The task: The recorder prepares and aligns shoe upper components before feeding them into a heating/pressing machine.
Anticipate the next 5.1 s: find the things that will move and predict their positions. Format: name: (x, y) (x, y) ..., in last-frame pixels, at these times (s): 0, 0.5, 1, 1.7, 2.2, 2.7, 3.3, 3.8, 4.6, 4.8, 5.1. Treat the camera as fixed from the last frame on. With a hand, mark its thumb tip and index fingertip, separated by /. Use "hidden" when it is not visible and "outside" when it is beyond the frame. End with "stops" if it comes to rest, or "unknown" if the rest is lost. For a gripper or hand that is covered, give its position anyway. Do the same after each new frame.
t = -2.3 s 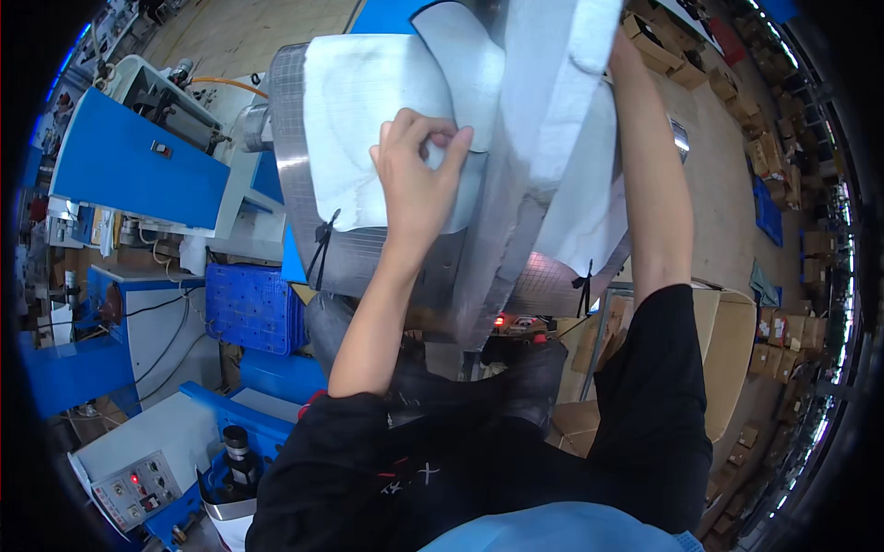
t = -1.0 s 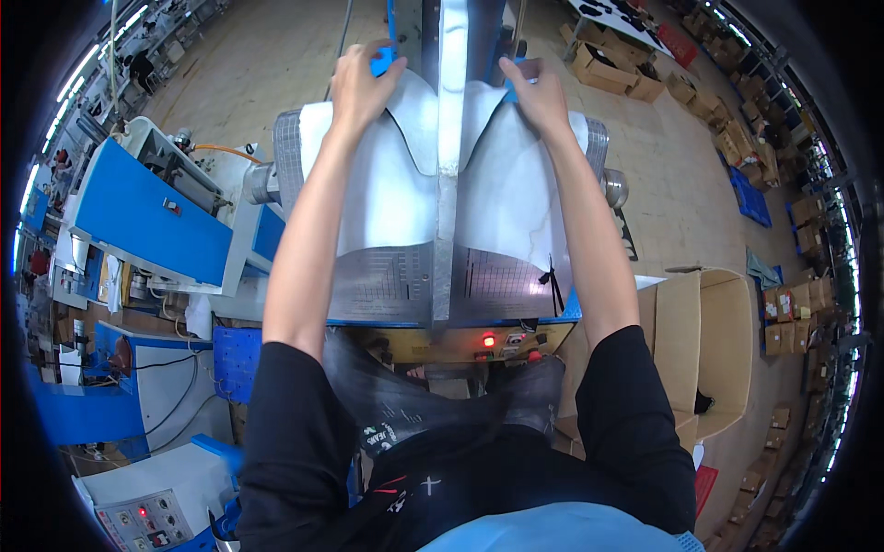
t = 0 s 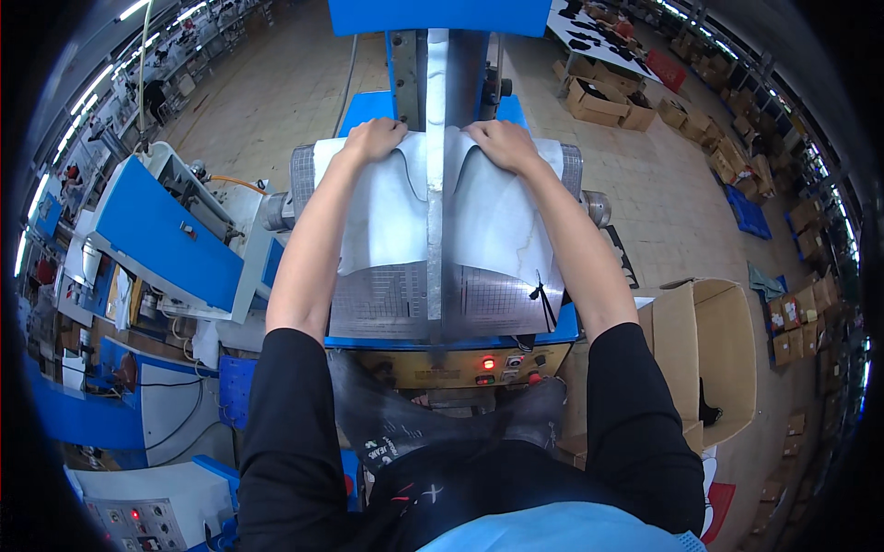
left hand: (406, 127)/(402, 130) (413, 125)/(408, 134) (411, 172)/(412, 143) (387, 314)/(377, 328) (394, 380)/(384, 390) (390, 389)/(385, 391) (390, 387)/(384, 389) (426, 404)/(418, 403) (425, 397)/(418, 397) stops
right hand: (474, 132)/(471, 136) (469, 132)/(469, 135) (472, 200)/(463, 172) (483, 265)/(474, 246) (487, 261)/(478, 244) (482, 263)/(472, 247) (496, 358)/(494, 359) (480, 389)/(484, 389) stops

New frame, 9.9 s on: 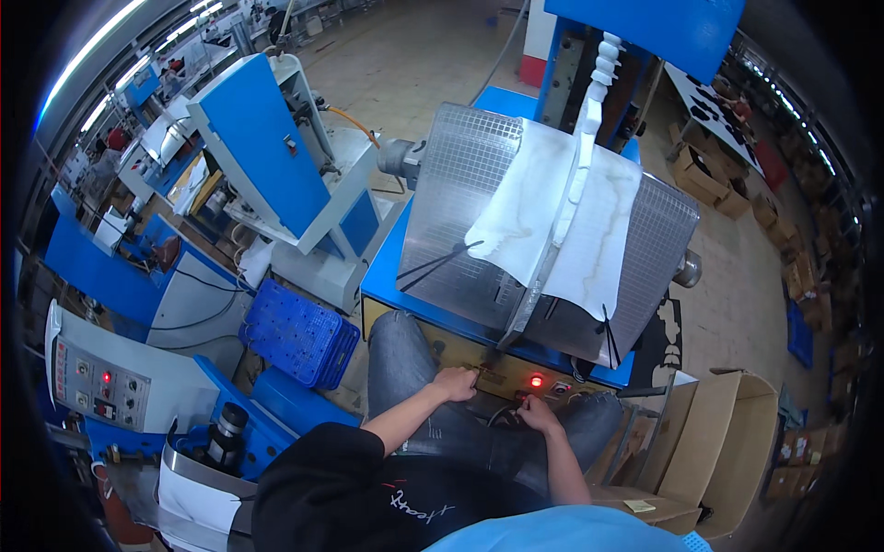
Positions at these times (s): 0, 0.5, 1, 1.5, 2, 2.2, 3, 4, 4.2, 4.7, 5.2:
black shoe upper with white lining: (581, 367) (581, 367) (581, 367) (581, 367) (586, 369) (586, 369) (591, 368) (634, 386) (657, 411) (571, 430) (510, 440)
left hand: (475, 391)/(470, 383) (476, 391)/(472, 384) (472, 394)/(469, 385) (465, 388)/(462, 381) (463, 389)/(461, 382) (462, 389)/(460, 382) (547, 398)/(557, 385) (587, 383)/(587, 379) (575, 383)/(580, 376) (527, 366)/(551, 392) (500, 403)/(506, 396)
right hand: (519, 411)/(526, 409) (521, 410)/(528, 408) (516, 413)/(523, 411) (529, 396)/(532, 398) (580, 370)/(597, 372) (577, 368)/(594, 370) (599, 374)/(603, 366) (654, 408)/(657, 397) (678, 425)/(676, 416) (642, 421)/(634, 428) (548, 388)/(520, 392)

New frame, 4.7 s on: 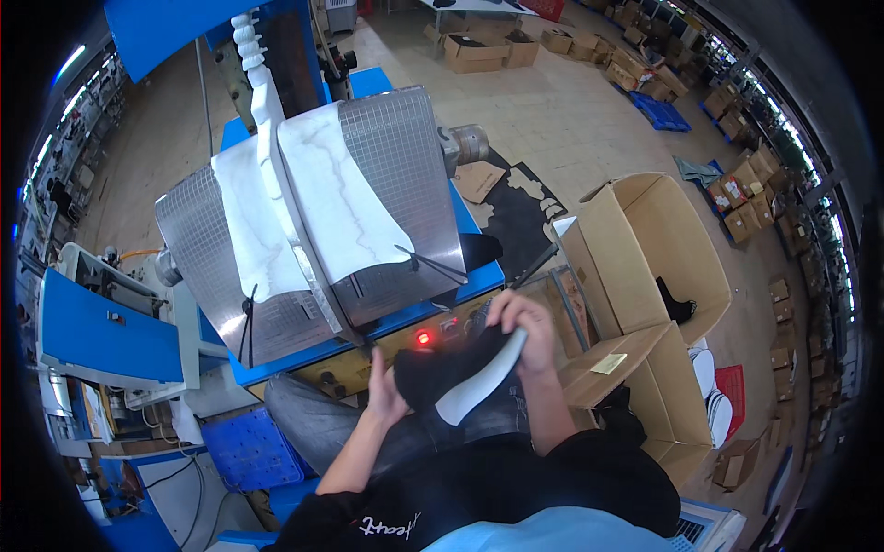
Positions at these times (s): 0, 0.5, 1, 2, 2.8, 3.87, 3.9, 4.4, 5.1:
black shoe upper with white lining: (459, 375) (436, 411) stops
left hand: (383, 347)/(427, 348) (399, 389)/(402, 377) (412, 380)/(411, 379) stops
right hand: (515, 320)/(511, 332) (424, 346)/(408, 366) (415, 379)/(424, 383) (418, 365)/(424, 371) (416, 366)/(422, 372) (417, 367)/(424, 372) (417, 367)/(424, 372) (417, 367)/(423, 372) (414, 384)/(426, 391)

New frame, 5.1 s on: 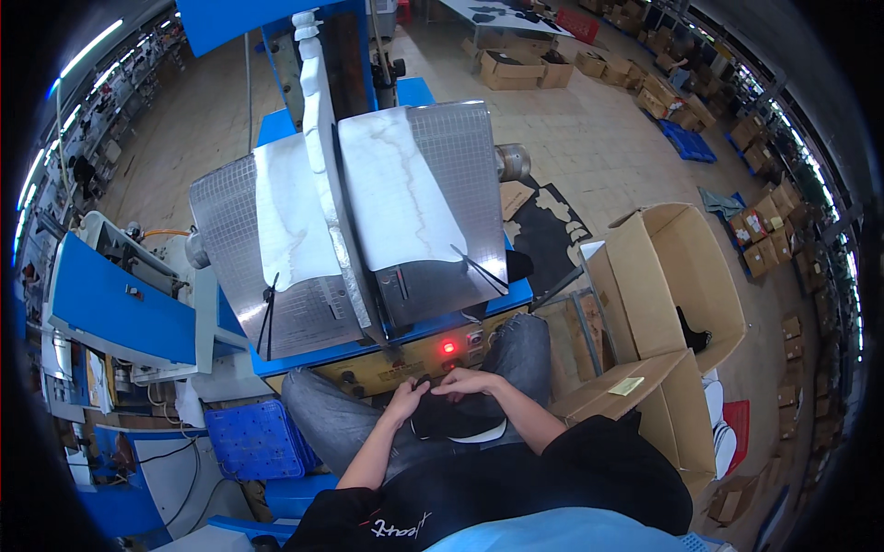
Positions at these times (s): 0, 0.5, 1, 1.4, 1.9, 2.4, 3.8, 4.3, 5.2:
black shoe upper with white lining: hidden hidden (339, 160) (328, 100) (324, 108) (327, 102) (319, 106) (327, 101) (313, 128)
black shoe upper with white lining: (459, 417) (457, 411) (456, 409) (455, 407) (456, 398) (455, 398) (506, 249) (510, 264) hidden
left hand: (427, 383)/(425, 387) (363, 365)/(362, 373) (312, 171)/(312, 162) (313, 167)/(309, 154) (304, 167)/(302, 151) (294, 162)/(298, 146) (287, 162)/(285, 157) (296, 162)/(298, 157) (311, 144)/(309, 150)
right hand: (435, 390)/(445, 398) (437, 391)/(452, 397) (438, 389)/(453, 394) (438, 389)/(449, 395) (441, 370)/(439, 373) (439, 374)/(439, 376) (515, 241)/(515, 248) (536, 204)/(540, 215) (340, 145)/(345, 132)

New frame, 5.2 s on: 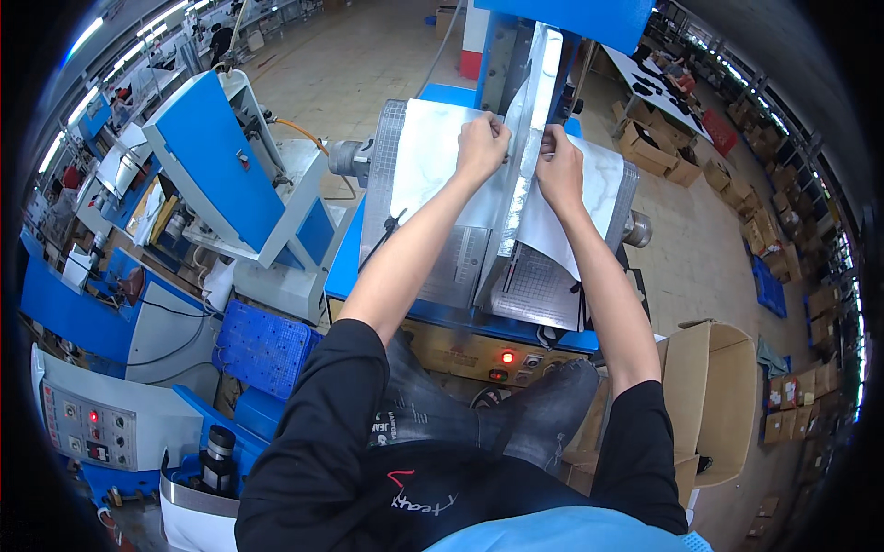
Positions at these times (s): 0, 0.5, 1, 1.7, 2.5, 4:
black shoe upper with white lining: (517, 117) (517, 112) (518, 100) (500, 101) (559, 147) (569, 351)
left hand: (507, 128)/(501, 132) (507, 125)/(500, 132) (522, 97)/(509, 99) (492, 107)/(484, 112) (424, 216)/(426, 230) (554, 350)/(540, 337)
right hand: (534, 143)/(541, 135) (547, 142)/(555, 133) (538, 123)/(540, 131) (551, 127)/(548, 147) (602, 176)/(604, 163) (600, 284)/(602, 270)

